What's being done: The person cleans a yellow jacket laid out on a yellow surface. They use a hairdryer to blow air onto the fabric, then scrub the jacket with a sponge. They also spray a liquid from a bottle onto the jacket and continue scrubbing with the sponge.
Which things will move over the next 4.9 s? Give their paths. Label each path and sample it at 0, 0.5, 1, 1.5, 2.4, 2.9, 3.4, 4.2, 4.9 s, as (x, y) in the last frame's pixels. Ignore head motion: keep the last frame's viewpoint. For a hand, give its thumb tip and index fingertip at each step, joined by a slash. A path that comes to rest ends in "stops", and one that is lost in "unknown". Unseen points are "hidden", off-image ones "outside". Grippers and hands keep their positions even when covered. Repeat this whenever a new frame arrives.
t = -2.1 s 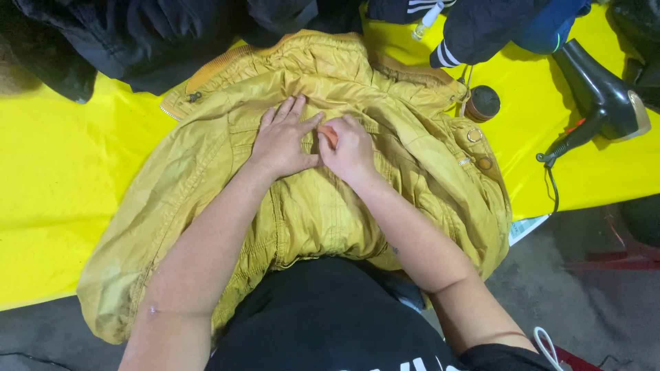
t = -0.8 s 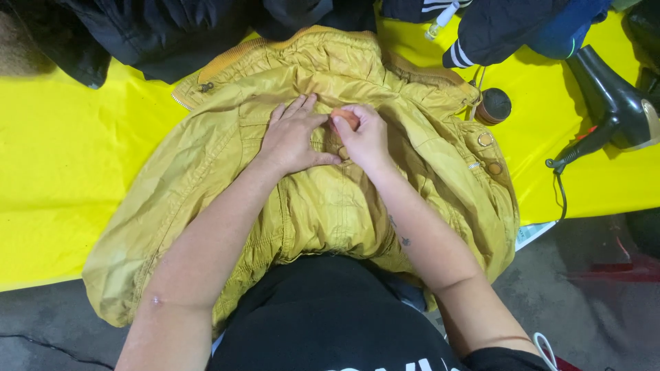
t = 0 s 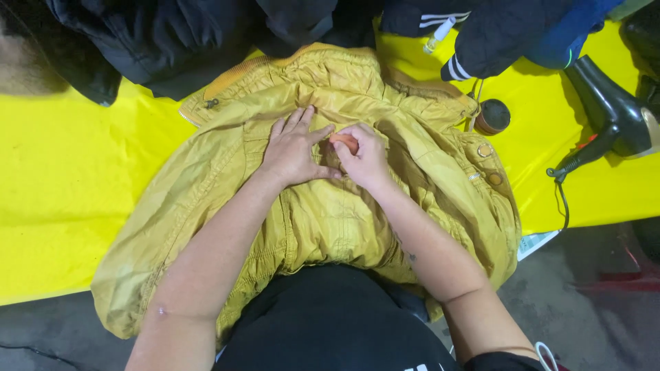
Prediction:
orange sponge: (344, 142) (340, 153) (343, 155) (556, 97) (490, 108) (520, 91) (352, 128) (352, 120) (265, 140)
yellow jacket: (327, 188) (327, 188) (327, 188) (327, 188) (327, 188) (327, 188) (327, 188) (315, 180) (311, 182)
right hand: (336, 147)/(337, 137) (332, 160)/(332, 153) (334, 167)/(336, 152) (540, 96)/(555, 85) (490, 107)/(492, 102) (509, 94)/(522, 90) (357, 123)/(366, 113) (345, 125)/(359, 106) (254, 155)/(260, 140)

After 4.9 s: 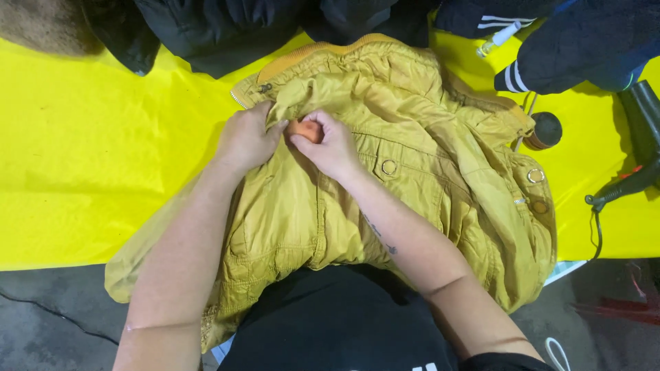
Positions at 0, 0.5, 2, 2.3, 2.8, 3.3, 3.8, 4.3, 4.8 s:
orange sponge: (305, 131) (320, 141) (320, 126) (316, 135) (323, 141) (336, 142) (339, 138) (344, 146) (344, 140)
left hand: (282, 125)/(274, 120) (283, 128)/(272, 120) (279, 125)/(271, 119) (279, 125)/(271, 119) (279, 122)/(270, 118) (278, 120)/(271, 114) (277, 115)/(266, 115) (272, 113)/(264, 108) (328, 172)/(328, 149)
right hand: (292, 145)/(301, 130) (312, 154)/(315, 144) (309, 142)/(317, 132) (312, 150)/(319, 145) (316, 157)/(325, 145) (329, 158)/(337, 149) (327, 154)/(337, 144) (338, 161)/(342, 149) (335, 153)/(342, 141)

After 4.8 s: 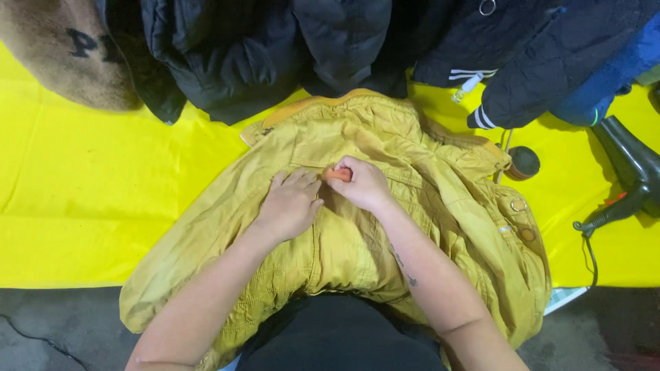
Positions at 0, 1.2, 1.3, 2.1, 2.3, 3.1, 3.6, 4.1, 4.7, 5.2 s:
orange sponge: (337, 174) (335, 180) (338, 182) (346, 182) (356, 183) (356, 186) (373, 184) (359, 183) (357, 184) (372, 181)
left hand: (323, 202)/(323, 182) (319, 209)/(319, 185) (319, 210)/(319, 185) (317, 207)/(325, 187) (316, 207)/(325, 187) (355, 214)/(345, 175) (353, 219)/(345, 173) stops
right hand: (329, 185)/(335, 176) (329, 190)/(335, 183) (334, 190)/(341, 184) (343, 189)/(348, 187) (351, 192)/(355, 186) (347, 195)/(352, 184) (368, 195)/(367, 190) (356, 197)/(357, 188) (350, 193)/(354, 182) (362, 187)/(365, 179)

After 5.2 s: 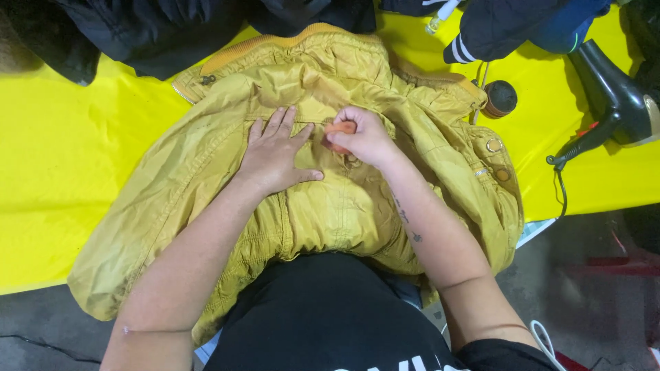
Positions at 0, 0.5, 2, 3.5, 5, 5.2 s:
orange sponge: (340, 132) (334, 134) (494, 75) (493, 87) (308, 104) (272, 110)
left hand: (324, 177)/(311, 127) (323, 172)/(310, 132) (304, 137)/(305, 127) (307, 137)/(307, 126) (228, 102)/(213, 81) (233, 103)/(216, 87)
right hand: (331, 140)/(333, 131) (327, 145)/(329, 134) (494, 85)/(493, 75) (496, 91)/(492, 86) (303, 108)/(313, 88) (257, 120)/(263, 96)

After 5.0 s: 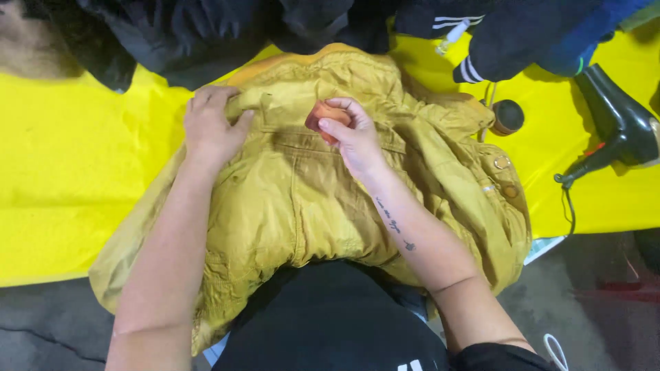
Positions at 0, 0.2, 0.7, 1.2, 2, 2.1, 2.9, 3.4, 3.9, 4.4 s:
orange sponge: (326, 118) (292, 123) (283, 118) (279, 125) (271, 149) (289, 159) (285, 159) (288, 154) (289, 155) (311, 131)
yellow jacket: (322, 176) (319, 177) (318, 179) (319, 177) (318, 178) (318, 179) (319, 180) (320, 189) (321, 187) (323, 185)
left hand: (252, 114)/(239, 94) (255, 115)/(241, 100) (257, 116)/(244, 116) (251, 113)/(238, 117) (251, 111)/(239, 114) (252, 111)/(240, 114) (255, 109)/(244, 101) (254, 122)/(233, 98) (263, 139)/(240, 125) (262, 134)/(249, 127)
right hand: (321, 122)/(331, 104) (278, 132)/(284, 110) (272, 126)/(275, 107) (279, 136)/(273, 140) (278, 151)/(273, 154) (289, 156)/(284, 156) (291, 163)/(287, 162) (288, 162)/(284, 150) (287, 163)/(285, 149) (300, 139)/(300, 126)

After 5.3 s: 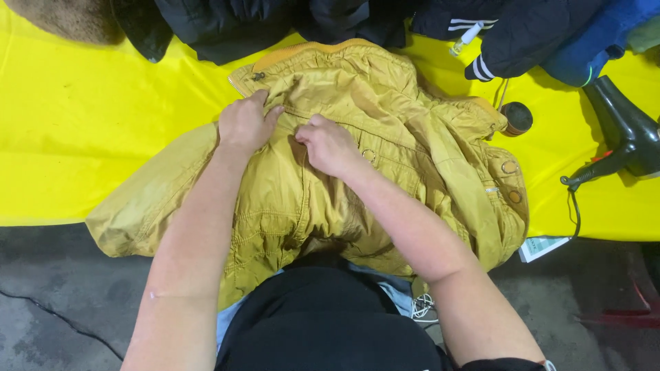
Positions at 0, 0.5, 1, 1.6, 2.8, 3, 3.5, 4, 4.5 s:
orange sponge: (300, 137) (288, 127) (293, 114) (310, 132) (321, 120) (294, 130) (314, 138) (289, 135) (315, 145)
right hand: (304, 138)/(299, 143) (297, 131)/(290, 136) (292, 122)/(287, 120) (308, 138)/(303, 137) (320, 129)/(310, 128) (300, 134)/(292, 133) (321, 148)/(315, 150) (295, 137)/(290, 142) (316, 150)/(308, 146)

